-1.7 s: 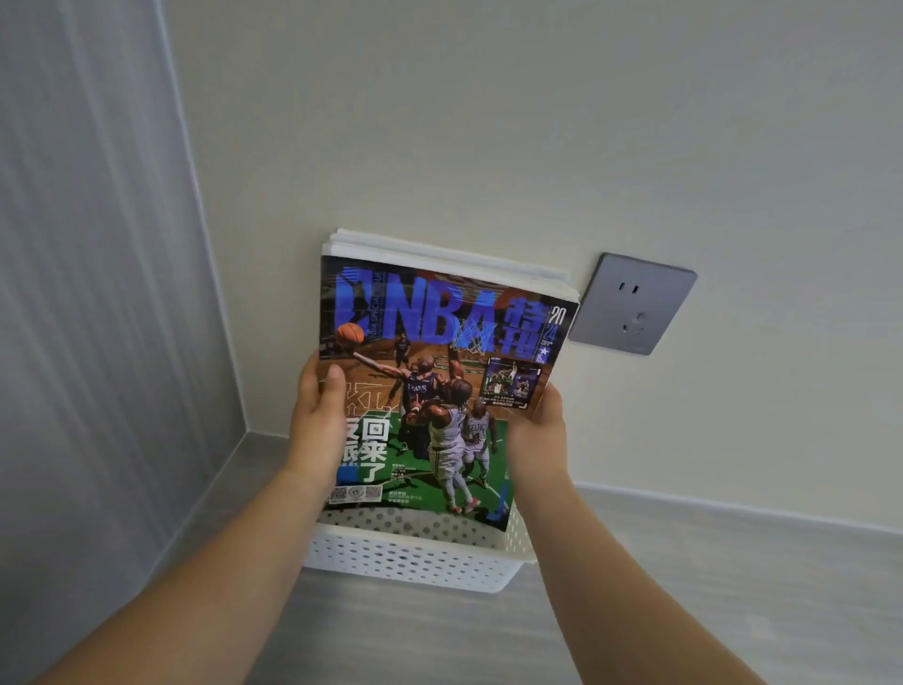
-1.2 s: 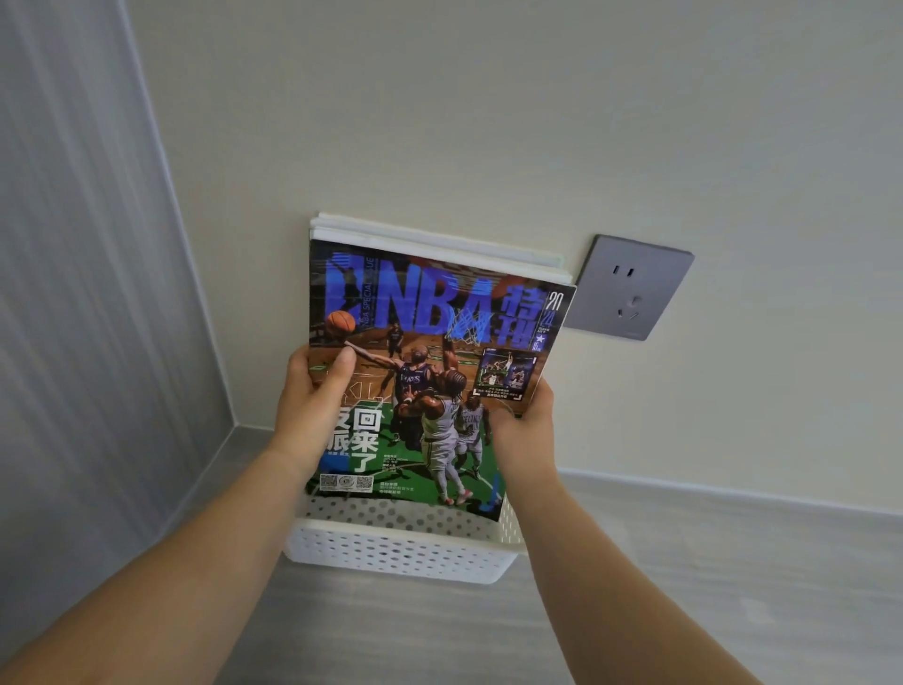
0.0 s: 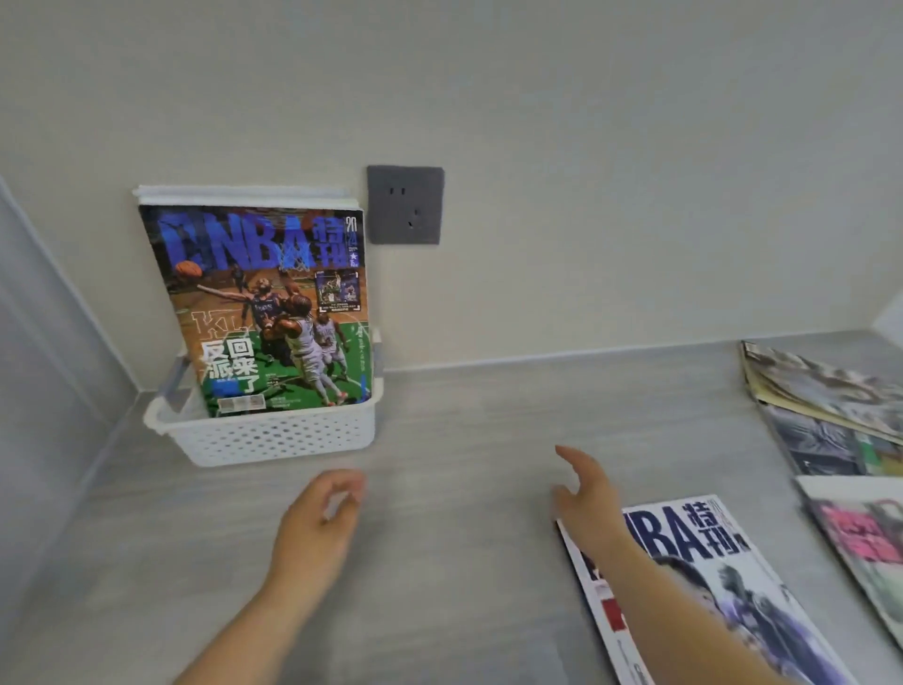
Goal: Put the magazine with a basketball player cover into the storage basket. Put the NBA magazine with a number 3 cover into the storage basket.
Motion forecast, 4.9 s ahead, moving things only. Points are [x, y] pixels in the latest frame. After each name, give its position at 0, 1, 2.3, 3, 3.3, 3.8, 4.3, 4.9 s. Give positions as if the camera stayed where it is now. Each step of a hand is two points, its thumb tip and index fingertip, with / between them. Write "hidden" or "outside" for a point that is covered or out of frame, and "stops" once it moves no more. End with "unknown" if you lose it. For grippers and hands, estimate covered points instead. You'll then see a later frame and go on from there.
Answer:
white NBA magazine with number 3 cover: [705, 607] outside [315, 235] [264, 312] stops
left hand: [353, 497]/[367, 475] [637, 630]/[618, 615] [191, 298]/[197, 254] [195, 307]/[192, 283] [186, 296]/[132, 274] [171, 283]/[171, 267] [183, 302]/[167, 276] [676, 552]/[771, 564]
right hand: [555, 486]/[550, 443] [753, 605]/[764, 561] [447, 230]/[429, 207] [347, 286]/[329, 275] [357, 293]/[380, 256] [328, 296]/[362, 264] [394, 327]/[406, 303] [882, 532]/[861, 518]

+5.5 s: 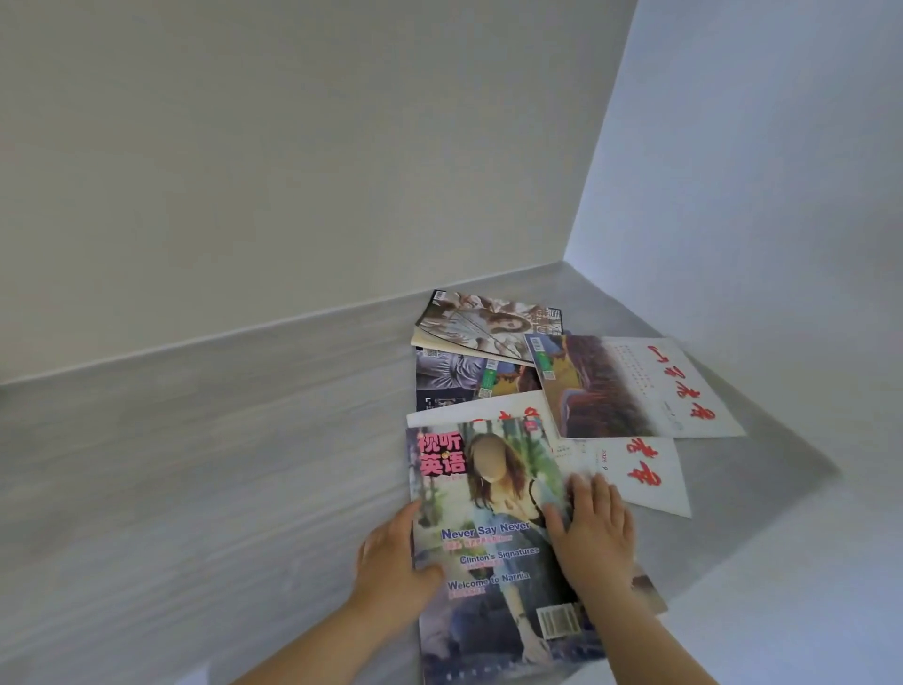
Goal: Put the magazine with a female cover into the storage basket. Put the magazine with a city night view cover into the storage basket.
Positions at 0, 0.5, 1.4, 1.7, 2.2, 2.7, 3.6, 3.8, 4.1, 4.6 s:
English magazine with woman and pink title: [497, 544] [481, 491] outside outside outside outside outside stops
magazine with city night view cover: [508, 412] [508, 412] [508, 412] [508, 412] [508, 412] [508, 412] [508, 412] [508, 412] [506, 522] [505, 520]
left hand: [435, 555]/[424, 490] [419, 521]/[441, 500] outside outside outside outside [130, 537]/[145, 528] [301, 535]/[315, 511] [459, 573]/[441, 517] [464, 540]/[473, 541]
right hand: [549, 495]/[573, 464] [535, 477]/[563, 446] outside outside outside outside [335, 465]/[330, 439] [494, 504]/[505, 475] [565, 522]/[602, 489] [567, 517]/[598, 483]

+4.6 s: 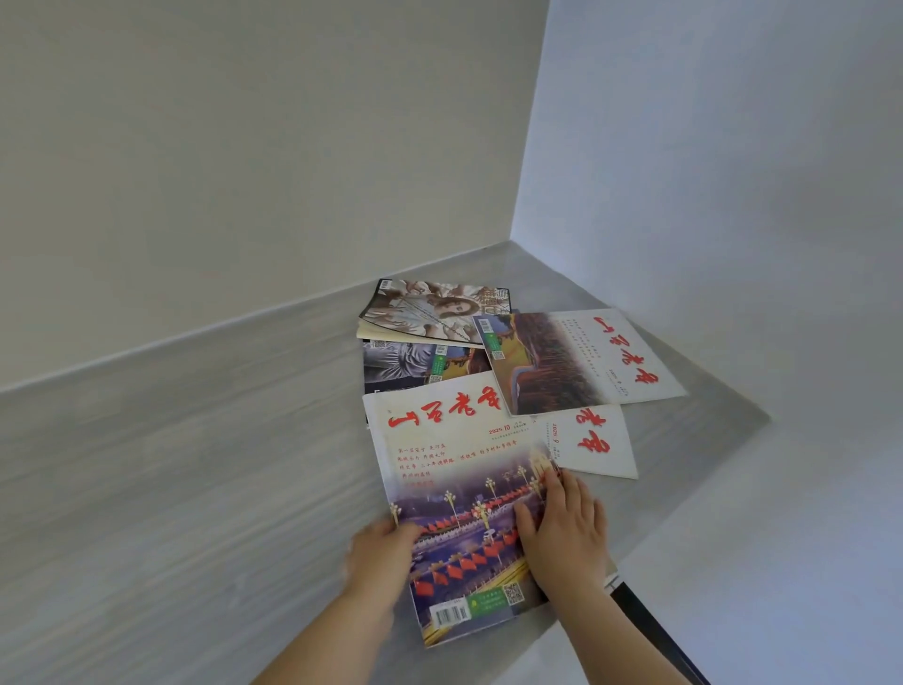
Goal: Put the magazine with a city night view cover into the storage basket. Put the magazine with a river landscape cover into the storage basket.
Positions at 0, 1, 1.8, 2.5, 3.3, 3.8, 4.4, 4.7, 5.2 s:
magazine with city night view cover: [468, 501] outside outside outside outside stops
left hand: [416, 529]/[426, 529] outside outside outside outside [154, 388]/[165, 381] [471, 376]/[477, 363] [496, 340]/[482, 314] [501, 307]/[468, 291]
right hand: [520, 492]/[548, 455] [91, 428]/[61, 409] outside outside outside [337, 365]/[329, 351] [556, 393]/[572, 367] [553, 393]/[565, 365] [552, 394]/[556, 369]

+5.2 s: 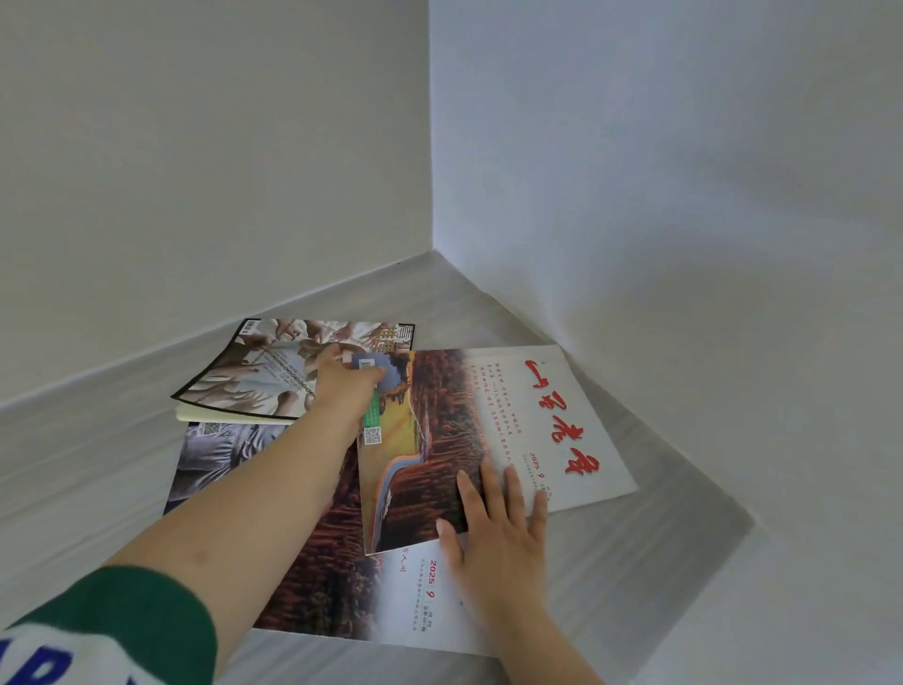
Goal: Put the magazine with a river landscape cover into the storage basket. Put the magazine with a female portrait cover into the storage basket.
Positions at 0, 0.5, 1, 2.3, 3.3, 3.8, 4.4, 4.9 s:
magazine with river landscape cover: [480, 438] [429, 424] [109, 410] outside outside stops
black-bordered magazine with female portrait cover: [289, 367] [289, 367] [289, 367] [289, 367] [289, 367] [289, 367] [289, 367] [317, 371]
left hand: [380, 368]/[340, 343] [287, 376]/[290, 351] outside unknown
right hand: [439, 510]/[456, 459] [456, 491]/[522, 446] [153, 462]/[183, 418] unknown

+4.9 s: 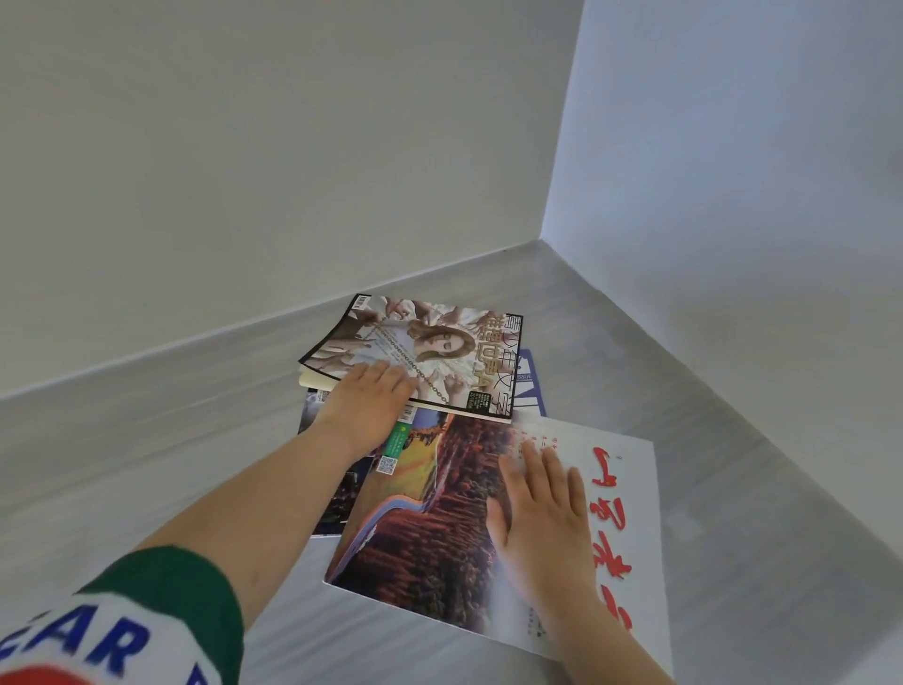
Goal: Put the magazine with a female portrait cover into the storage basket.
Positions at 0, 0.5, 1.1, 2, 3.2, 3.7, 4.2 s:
black-bordered magazine with female portrait cover: [420, 353] [413, 343] [377, 477] [362, 481] outside outside outside
left hand: [392, 397]/[416, 363] [383, 378]/[401, 362] [435, 523]/[422, 499] [231, 503]/[230, 499] unknown
right hand: [489, 487]/[500, 438] [490, 487]/[499, 439] [501, 487]/[521, 437] [466, 482]/[493, 434] outside outside outside

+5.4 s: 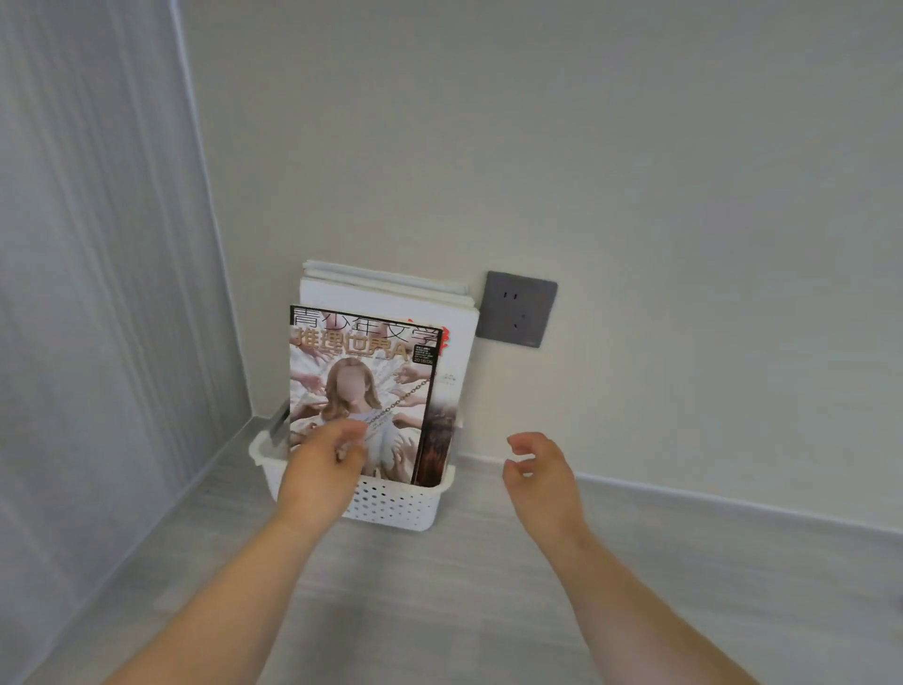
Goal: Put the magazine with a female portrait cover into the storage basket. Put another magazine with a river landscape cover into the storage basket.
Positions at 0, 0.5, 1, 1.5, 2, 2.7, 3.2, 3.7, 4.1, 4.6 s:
magazine with river landscape cover: outside outside outside outside outside outside outside outside outside [701, 580]
left hand: [357, 438]/[364, 422] [573, 569]/[586, 565] outside outside outside outside outside outside outside [650, 676]/[670, 646]
right hand: [509, 461]/[504, 437] [772, 620]/[746, 591] outside outside outside outside outside outside outside [899, 647]/[894, 629]

